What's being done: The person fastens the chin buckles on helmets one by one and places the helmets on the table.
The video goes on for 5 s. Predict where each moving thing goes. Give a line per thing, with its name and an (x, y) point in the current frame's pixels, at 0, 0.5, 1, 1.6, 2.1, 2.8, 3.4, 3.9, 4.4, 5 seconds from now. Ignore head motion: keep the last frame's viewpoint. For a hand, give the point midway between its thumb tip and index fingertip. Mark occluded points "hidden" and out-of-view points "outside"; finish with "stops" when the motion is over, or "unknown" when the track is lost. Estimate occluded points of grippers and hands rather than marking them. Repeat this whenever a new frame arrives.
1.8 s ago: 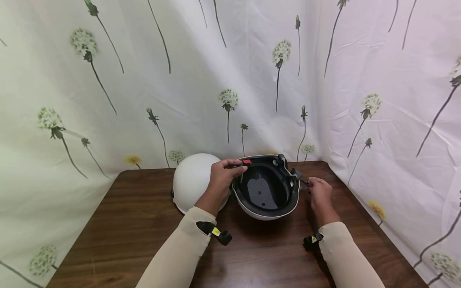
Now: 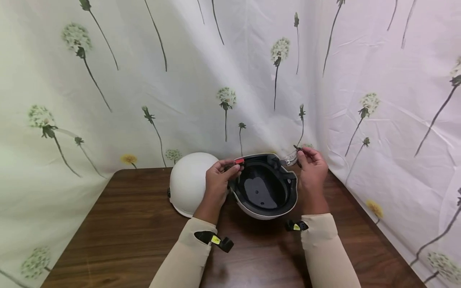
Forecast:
left hand: (228, 163) (227, 163) (229, 165) (232, 166) (235, 167) (236, 170) (237, 171) (236, 170) (239, 175) (233, 180)
right hand: (289, 149) (266, 152) (253, 157) (247, 165) (245, 167) (243, 170) (244, 170) (254, 169) (261, 167) (267, 172)

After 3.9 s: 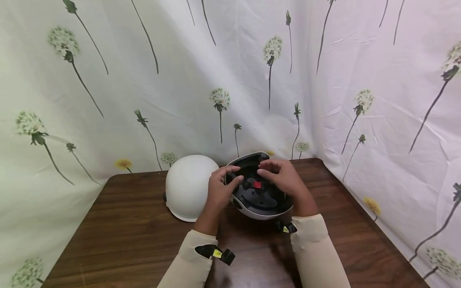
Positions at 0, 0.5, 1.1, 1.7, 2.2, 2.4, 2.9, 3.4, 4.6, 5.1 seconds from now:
white helmet with black lining: (260, 187) (262, 187) (257, 187) (261, 188) (269, 186) (270, 185) (276, 182) (276, 181) (279, 185) (278, 185)
left hand: (232, 172) (235, 176) (229, 182) (233, 182) (240, 177) (242, 177) unknown
right hand: (249, 170) (257, 167) (263, 172) (269, 174) (277, 174) (279, 172) (287, 167) (283, 164) (275, 162) (273, 162)

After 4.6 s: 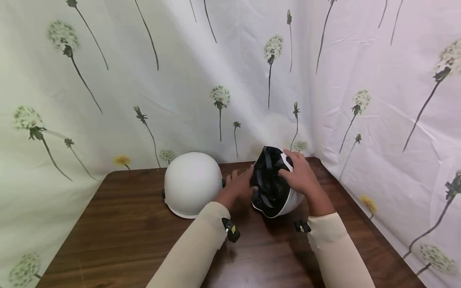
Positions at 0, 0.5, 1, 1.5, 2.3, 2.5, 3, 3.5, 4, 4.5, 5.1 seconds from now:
white helmet with black lining: (278, 182) (277, 183) (279, 183) (277, 183) (277, 182) (277, 181) (282, 173) (278, 173) (272, 176) (269, 178) (267, 181)
left hand: (247, 175) (266, 150) (271, 150) (270, 151) (266, 151) (265, 151) (257, 152) (253, 158) (246, 157) (247, 161) (247, 167)
right hand: (274, 160) (273, 160) (273, 159) (275, 165) (284, 167) (284, 168) (282, 164) (276, 166) (264, 172) (254, 176) (256, 183)

